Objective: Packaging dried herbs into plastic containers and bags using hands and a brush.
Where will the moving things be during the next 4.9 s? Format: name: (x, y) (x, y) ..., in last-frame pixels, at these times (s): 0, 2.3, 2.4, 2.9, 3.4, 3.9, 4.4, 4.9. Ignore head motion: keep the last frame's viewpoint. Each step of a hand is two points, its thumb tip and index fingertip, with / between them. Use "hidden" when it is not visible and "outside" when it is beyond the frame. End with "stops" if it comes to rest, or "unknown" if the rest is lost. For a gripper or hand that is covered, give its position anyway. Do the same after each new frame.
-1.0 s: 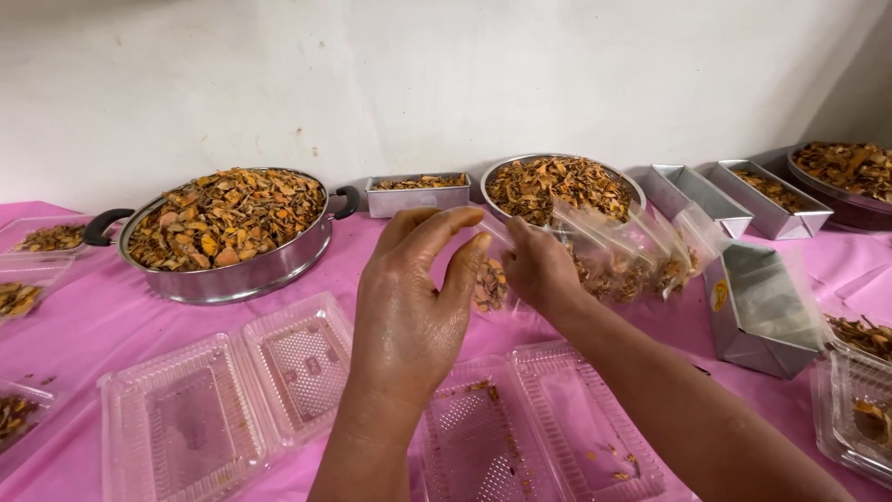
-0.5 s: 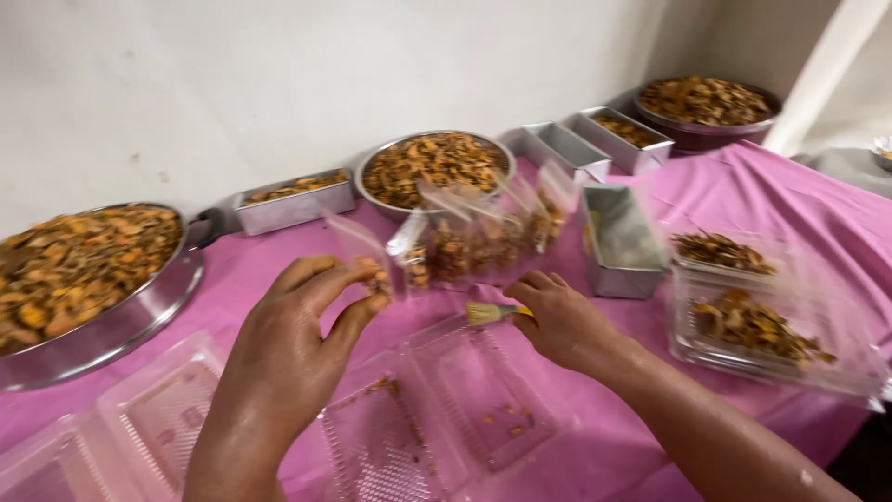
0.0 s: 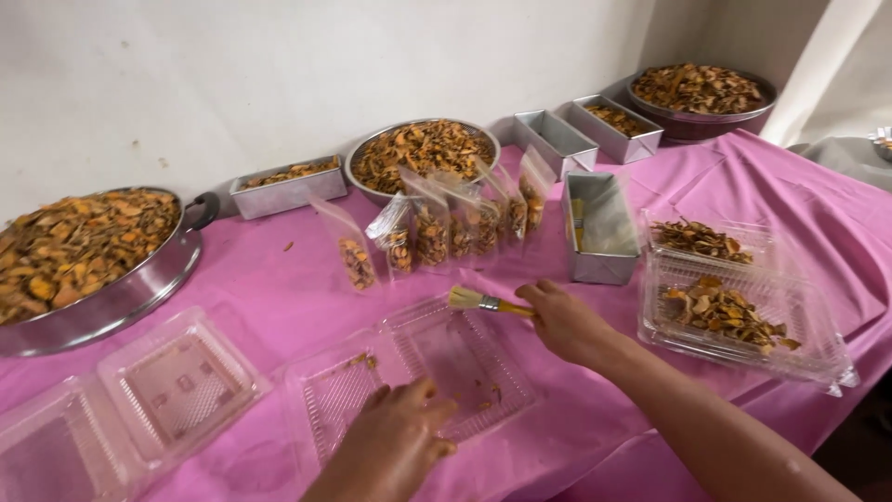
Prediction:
yellow-handled brush: (502, 305) outside (844, 247) (816, 242) (882, 227) outside (546, 295) (541, 376)
empty clear clamshell container: (408, 379) (106, 407) (105, 424) stops
clear clamshell container with dried herbs: (725, 286) (725, 286) (725, 286) (725, 286) (738, 282) (746, 274) (467, 368) (452, 382)
left hand: (447, 461)/(455, 419) (149, 477)/(144, 440) (152, 479)/(133, 437) (280, 455)/(266, 400) (317, 449)/(307, 405) (279, 441)/(300, 409) outside/(348, 477) (375, 420)/(387, 394)
right hand: (529, 313)/(515, 297) (826, 256)/(849, 278) (809, 265)/(826, 287) (823, 279)/(826, 274) (852, 264)/(859, 256) (847, 239)/(846, 250) (536, 333)/(538, 328) (542, 393)/(526, 362)

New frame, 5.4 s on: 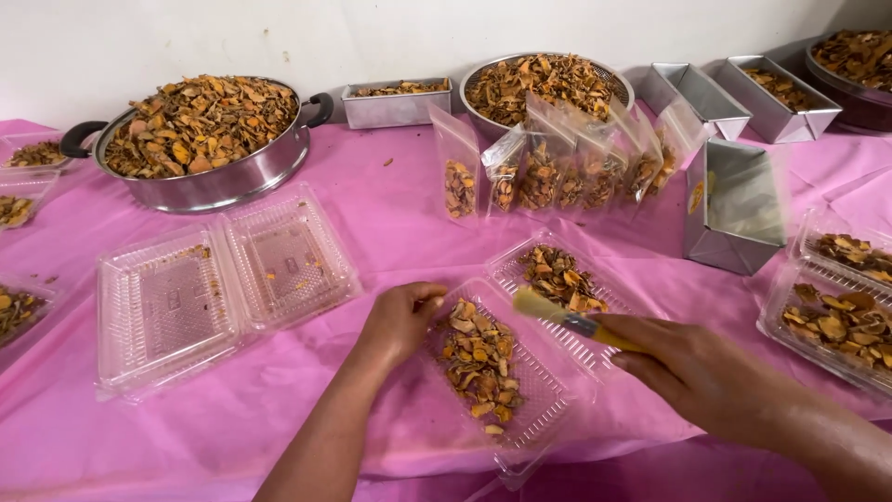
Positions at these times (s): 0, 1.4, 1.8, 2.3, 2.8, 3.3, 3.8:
yellow-handled brush: (599, 332) (508, 302) (491, 308) (502, 284) (571, 281) (616, 276) (572, 285)
clear clamshell container with dried herbs: (527, 332) (529, 329) (535, 331) (552, 320) stops
left hand: (445, 302)/(452, 292) (440, 264)/(439, 241) (419, 319)/(416, 289) (449, 303)/(436, 271) (458, 297)/(461, 266) (471, 331)/(499, 341) (487, 284)/(491, 257)
right hand: (612, 363)/(590, 321) (540, 302)/(549, 308) (528, 298)/(527, 303) (540, 279)/(534, 285) (616, 281)/(599, 293) (637, 279)/(611, 283) (592, 291)/(567, 270)

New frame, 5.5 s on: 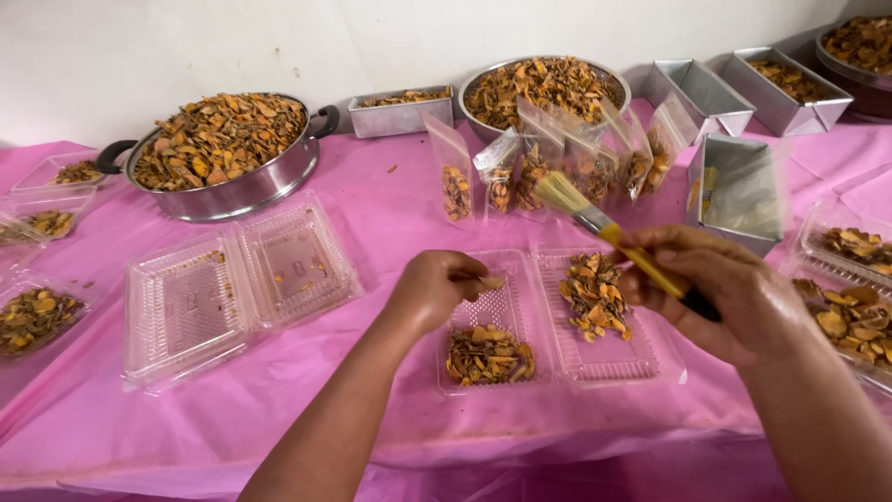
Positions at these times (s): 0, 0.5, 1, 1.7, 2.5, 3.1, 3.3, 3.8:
yellow-handled brush: (627, 245) (535, 230) (596, 177) (578, 199) (573, 230) (574, 217) (572, 220) (577, 214)
broad dried herb slice: hidden hidden hidden hidden (474, 253) (490, 275) hidden hidden
left hand: (481, 286)/(488, 275) (459, 254)/(462, 239) (484, 250)/(486, 236) (483, 346)/(492, 345) (473, 248)/(473, 244) (491, 278)/(492, 281) (492, 337)/(503, 336) (479, 317)/(487, 321)
right hand: (661, 263)/(628, 248) (540, 230)/(527, 232) (607, 180)/(601, 179) (584, 204)/(565, 198) (566, 243)/(547, 236) (566, 218)/(552, 210) (564, 222)/(551, 216) (569, 216)/(556, 208)

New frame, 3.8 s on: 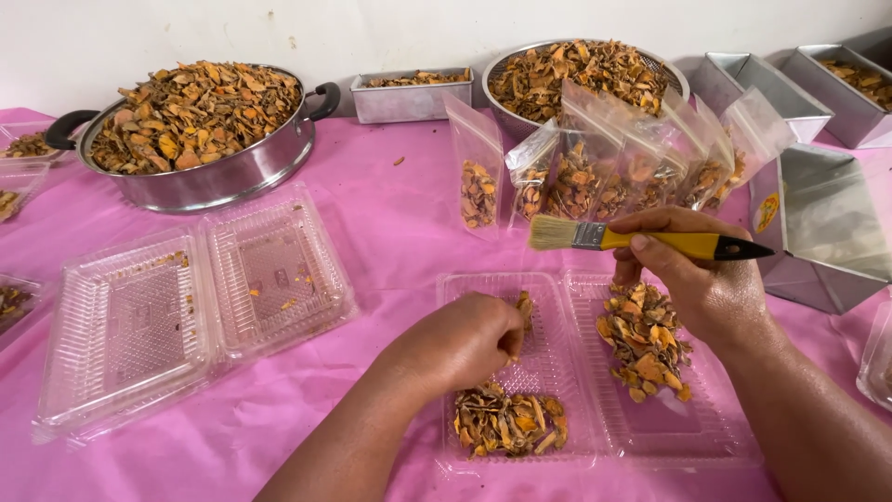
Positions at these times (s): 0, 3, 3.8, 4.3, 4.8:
yellow-handled brush: (647, 241) (665, 341) (665, 341) (659, 342) (661, 349)
clear clamshell container with dried herbs: (578, 365) (599, 362) stops
left hand: (501, 357)/(512, 362) (451, 288)/(450, 271) (496, 328)/(485, 358) (461, 337)/(476, 354) (496, 282)/(500, 280)
right hand: (630, 241)/(611, 228) outside (847, 470)/(737, 439) (658, 339)/(627, 303) (650, 330)/(614, 323)

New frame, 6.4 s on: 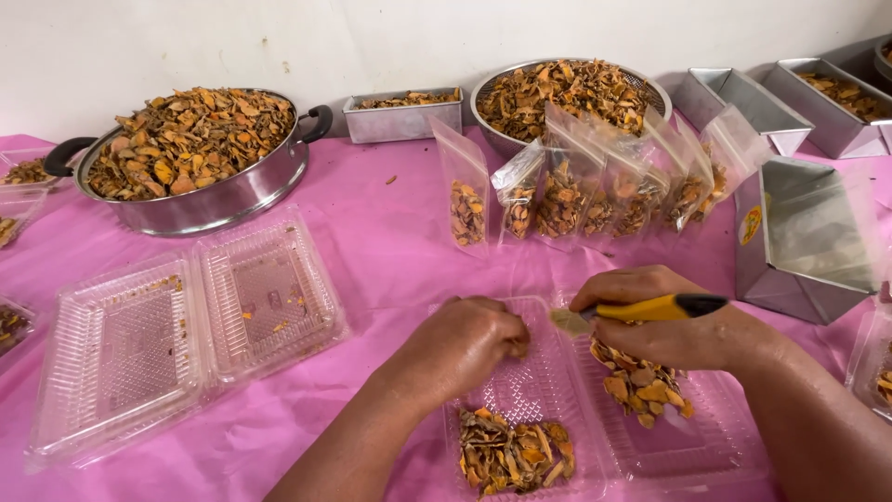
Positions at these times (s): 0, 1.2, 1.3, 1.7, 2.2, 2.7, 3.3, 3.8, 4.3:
yellow-handled brush: (638, 311) (661, 298) (629, 328) (616, 349) (659, 292) (657, 299) (656, 290) (661, 298) (685, 299)
left hand: (515, 350)/(529, 350) (503, 316)/(512, 302) (496, 314)/(509, 298) (501, 297)/(507, 279) (496, 313)/(526, 295) (527, 390)/(535, 400) (495, 290)/(497, 286) (550, 404)/(546, 400) (517, 318)/(524, 321)
right hand: (597, 323)/(575, 315) (595, 308)/(570, 286) (571, 333)/(548, 317) (556, 344)/(538, 333) (590, 287)/(574, 271) (586, 293)/(573, 272) (592, 283)/(580, 272) (589, 287)/(581, 265) (603, 296)/(591, 268)

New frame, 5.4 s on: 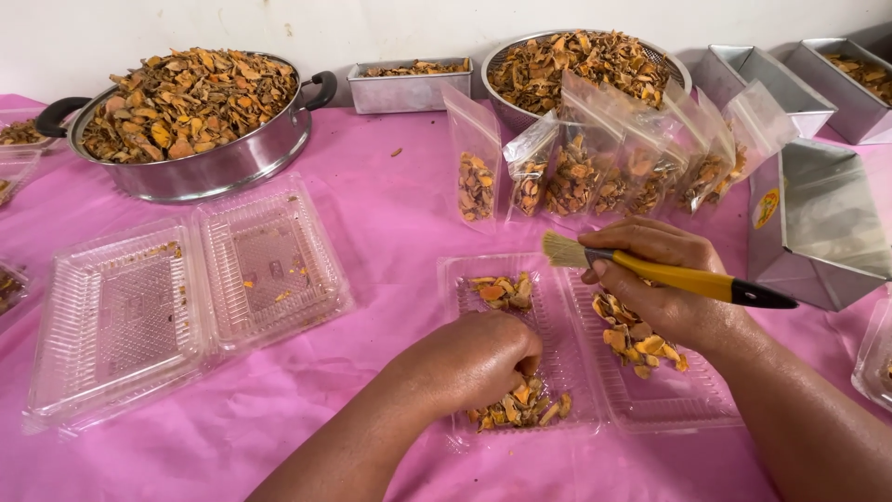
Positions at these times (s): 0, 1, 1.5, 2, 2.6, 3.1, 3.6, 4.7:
yellow-handled brush: (666, 275) (676, 297) (658, 276) (662, 275) (662, 277) (668, 274) (659, 336) (669, 307)
long dried herb slice: hidden hidden hidden hidden hidden (537, 369) (521, 300) hidden
left hand: (498, 371)/(514, 389) (516, 271)/(509, 257) (493, 274)/(508, 265) (511, 401)/(513, 392) (525, 411)/(527, 415) (528, 364)/(562, 357) (516, 300)/(527, 271) (529, 342)/(526, 332)
right hand: (593, 265)/(587, 241) (595, 281)/(583, 267) (596, 264)/(585, 247) (590, 265)/(585, 244) (590, 264)/(584, 244) (596, 258)/(590, 239) (578, 341)/(563, 330) (593, 334)/(578, 331)

